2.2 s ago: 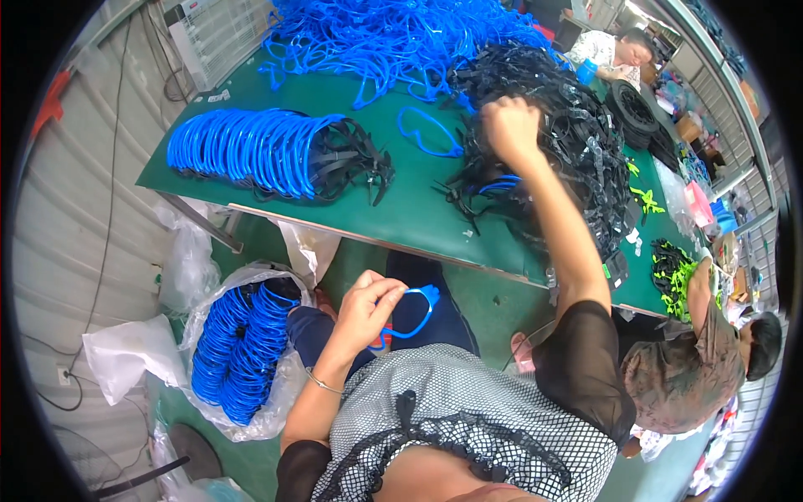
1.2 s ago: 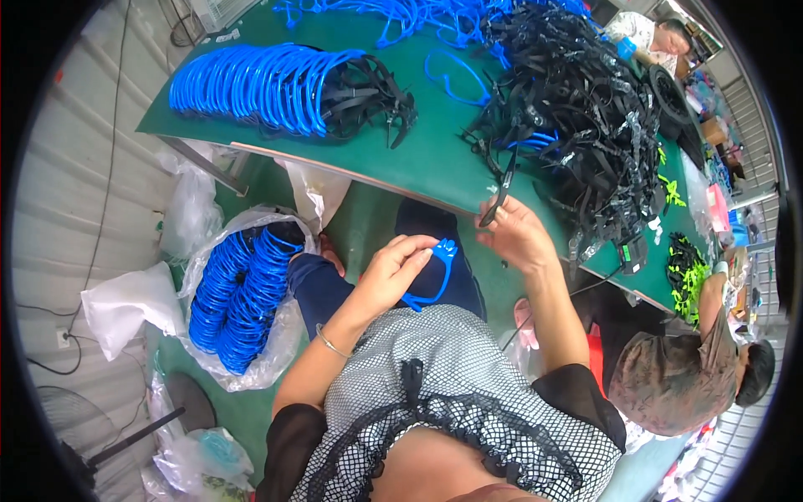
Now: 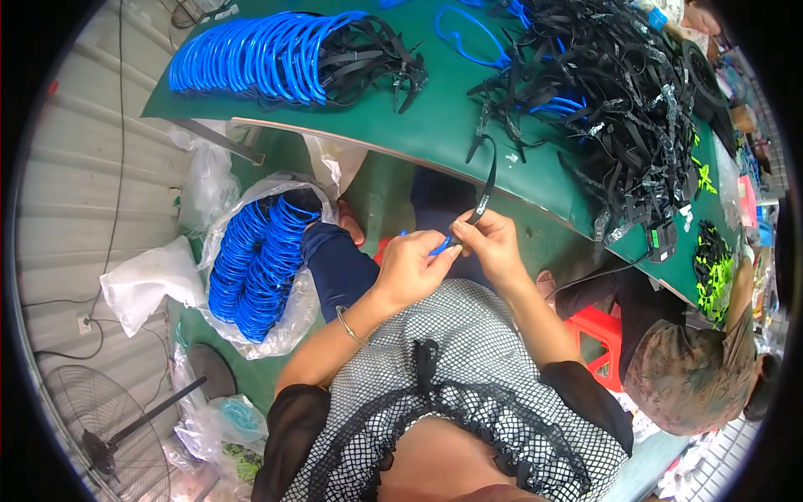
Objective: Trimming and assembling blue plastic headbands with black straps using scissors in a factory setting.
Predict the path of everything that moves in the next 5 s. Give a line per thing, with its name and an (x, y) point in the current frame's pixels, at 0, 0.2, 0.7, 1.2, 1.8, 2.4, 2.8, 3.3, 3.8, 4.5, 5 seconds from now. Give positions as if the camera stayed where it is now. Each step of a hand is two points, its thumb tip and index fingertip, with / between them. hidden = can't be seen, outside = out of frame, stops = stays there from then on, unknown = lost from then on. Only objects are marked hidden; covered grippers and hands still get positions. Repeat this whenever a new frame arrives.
blue plastic goggle frame: (433, 250) (440, 260) (414, 260) (413, 263) (411, 259) (379, 239) (380, 233) (399, 272) (387, 274) (394, 285) (390, 281)
black rubber strap: (489, 144) (483, 145) (450, 146) (459, 149) (457, 146) (416, 186) (380, 217) (409, 229) (413, 243) (385, 243) (419, 240)
left hand: (454, 249)/(442, 252) (453, 258)/(440, 265) (407, 243)/(415, 244) (405, 247)/(413, 249) (394, 237)/(407, 240) (286, 191)/(303, 193) (311, 210)/(325, 204) (398, 262)/(403, 254) (391, 265)/(393, 261) (409, 291)/(401, 288) (392, 257)/(396, 263)
right hand: (456, 224)/(455, 224) (448, 222)/(447, 224) (530, 75)/(532, 68) (504, 63)/(519, 65) (507, 59)/(513, 60) (500, 175)/(482, 157) (421, 216)/(407, 205) (405, 239)/(392, 223) (407, 258)/(402, 245) (392, 257)/(414, 261) (406, 237)/(413, 243)

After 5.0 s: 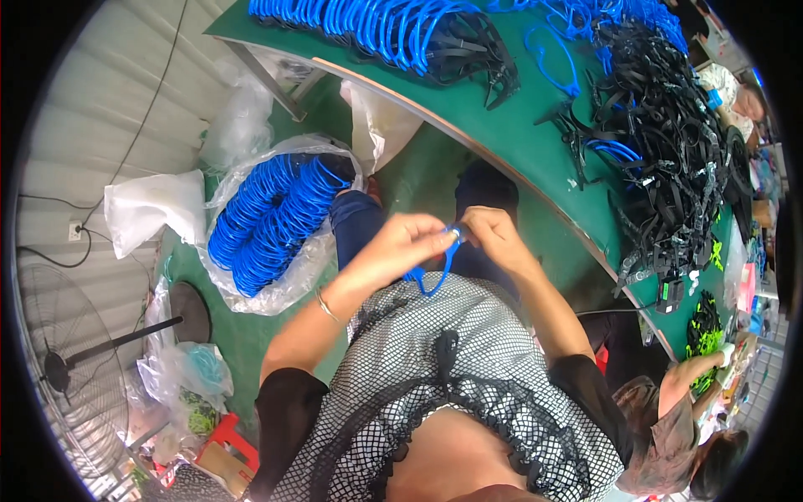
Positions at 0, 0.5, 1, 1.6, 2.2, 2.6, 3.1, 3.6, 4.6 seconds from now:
blue plastic goggle frame: (433, 264) (432, 131) (431, 44) (423, 34) (439, 35) stops
black rubber strap: (464, 233) (542, 184) (495, 99) (494, 92) stops
blue plastic goggle frame: (552, 60) (552, 60) (552, 60) (544, 56) (469, 154) (481, 221) (481, 237) (499, 250) (507, 242)
black rubber strap: hidden hidden hidden hidden hidden hidden (609, 74) (638, 127) (587, 170)
left hand: (453, 239)/(450, 246) (471, 119)/(469, 86) (486, 10)/(481, 10) (486, 13)/outside (553, 173)/(560, 145) (495, 210)/(496, 204) (495, 232)/(498, 226) (506, 237)/(509, 230) (530, 232)/(518, 238)
right hand: (460, 226)/(463, 234) (558, 214)/(561, 194) (539, 97)/(543, 86) (565, 81)/(571, 79) (552, 171)/(546, 152) (609, 78)/(607, 78) (616, 78)/(616, 76) (627, 130)/(624, 128) (538, 218)/(538, 219)

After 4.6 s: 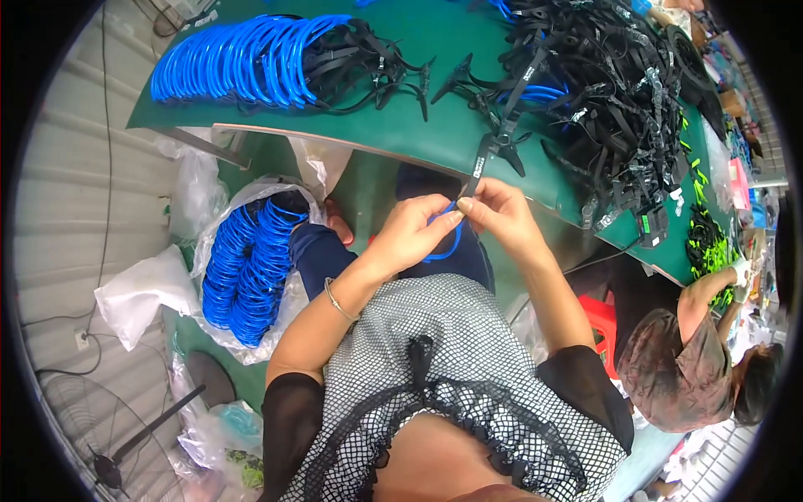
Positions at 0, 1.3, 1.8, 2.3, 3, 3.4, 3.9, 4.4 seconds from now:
blue plastic goggle frame: (442, 236) (413, 269) (367, 264) (358, 267) (348, 270) (360, 278) stops
black rubber strap: (502, 132) (474, 173) (439, 167) (423, 190) (367, 244) (393, 245) (386, 256) (400, 243)
left hand: (460, 219)/(453, 227) (431, 247)/(433, 252) (343, 211)/(366, 222) unknown
right hand: (463, 203)/(465, 202) (488, 117)/(514, 101) (532, 127)/(538, 100) (559, 161)/(532, 119) (386, 247)/(381, 243) (404, 240)/(403, 237) (392, 260)/(398, 252) (407, 252)/(394, 233)

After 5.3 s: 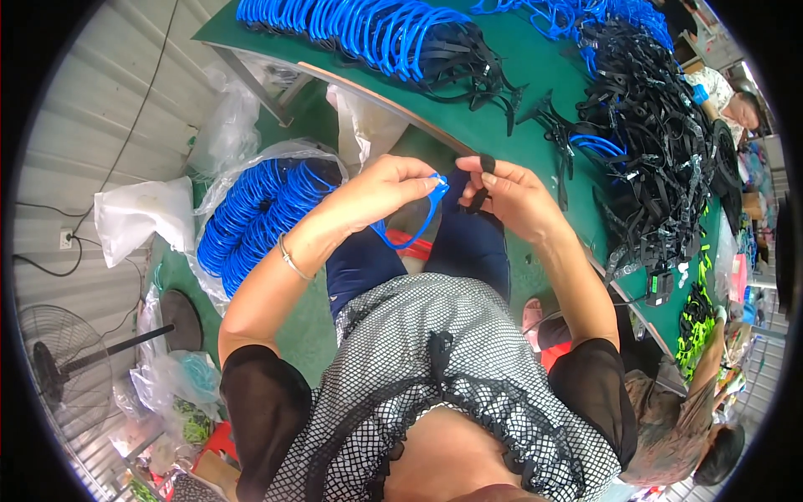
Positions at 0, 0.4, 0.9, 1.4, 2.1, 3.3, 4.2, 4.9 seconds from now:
blue plastic goggle frame: (412, 216) (418, 227) (431, 228) (427, 291) (436, 65) (428, 34) (446, 47) (446, 47)
black rubber strap: (481, 188) (461, 209) (454, 224) (447, 267) (555, 123) (482, 99) stops
blue plastic goggle frame: hidden hidden hidden hidden hidden hidden (459, 177) (475, 228)
left hand: (438, 182)/(443, 188) (447, 189)/(446, 204) (451, 237)/(437, 227) (441, 293)/(433, 291) (500, 28)/(501, 23) (459, 55)/(461, 26) (430, 126)/(446, 129) (470, 204)/(481, 204)
right hand: (484, 175)/(463, 166) (470, 202)/(456, 184) (457, 223)/(465, 220) (453, 263)/(454, 261) (564, 152)/(568, 146) (466, 6)/(469, 4) (468, 247)/(466, 233) (554, 194)/(564, 185)

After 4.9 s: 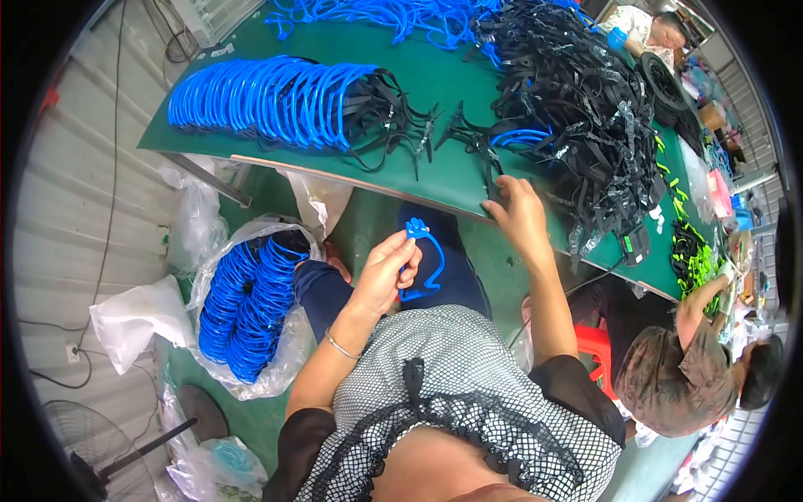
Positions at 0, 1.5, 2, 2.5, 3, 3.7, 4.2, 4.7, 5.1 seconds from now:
blue plastic goggle frame: (423, 261) (451, 257) (451, 264) (406, 291) (358, 340) (321, 315) (283, 311) (245, 267) (310, 260)
black rubber strap: (479, 148) (476, 164) (473, 160) (443, 191) (449, 201) (347, 253) (306, 241) (316, 259) (343, 261)
left hand: (411, 241)/(422, 237) (464, 245)/(461, 247) (460, 247)/(457, 253) (408, 273)/(412, 275) (312, 334)/(334, 321) (264, 279)/(290, 277) (226, 266)/(253, 261) (179, 246)/(190, 231) (236, 234)/(249, 221)
right hand: (494, 200)/(501, 188) (462, 231)/(462, 231) (458, 211)/(452, 207) (492, 165)/(487, 165) (511, 143)/(503, 141) (385, 246)/(375, 221) (321, 257)/(314, 250) (404, 283)/(386, 265) (423, 287)/(413, 282)

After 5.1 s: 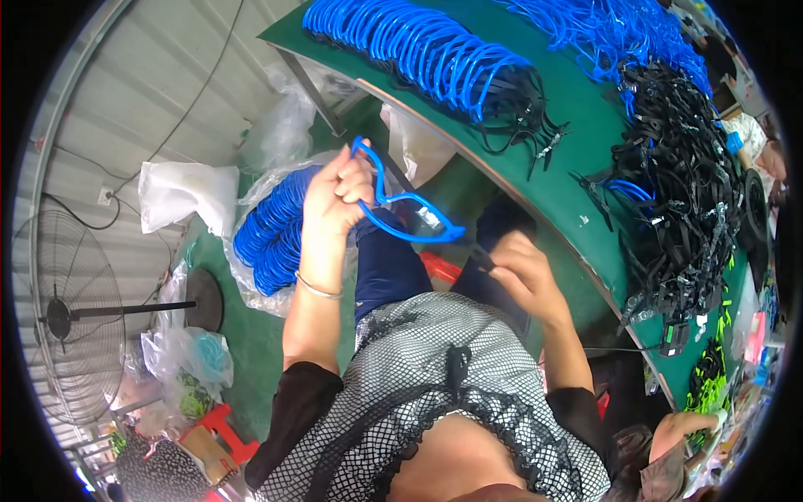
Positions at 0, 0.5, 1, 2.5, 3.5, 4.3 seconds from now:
blue plastic goggle frame: (401, 205) (443, 232) (439, 264) (497, 121) (457, 68) (464, 68)
black rubber strap: (433, 220) (459, 240) (469, 252) (598, 160) (502, 124) (502, 124)
left hand: (341, 148)/(361, 141) (424, 221)/(427, 197) (449, 259)/(452, 251) (545, 82)/(545, 80) (490, 57)/(490, 55) (505, 60)/(507, 49)
right hand: (494, 278)/(487, 270) (470, 248)/(465, 245) (478, 251)/(481, 252) (617, 188)/(616, 170) (575, 82)/(588, 67) (580, 146)/(581, 140)

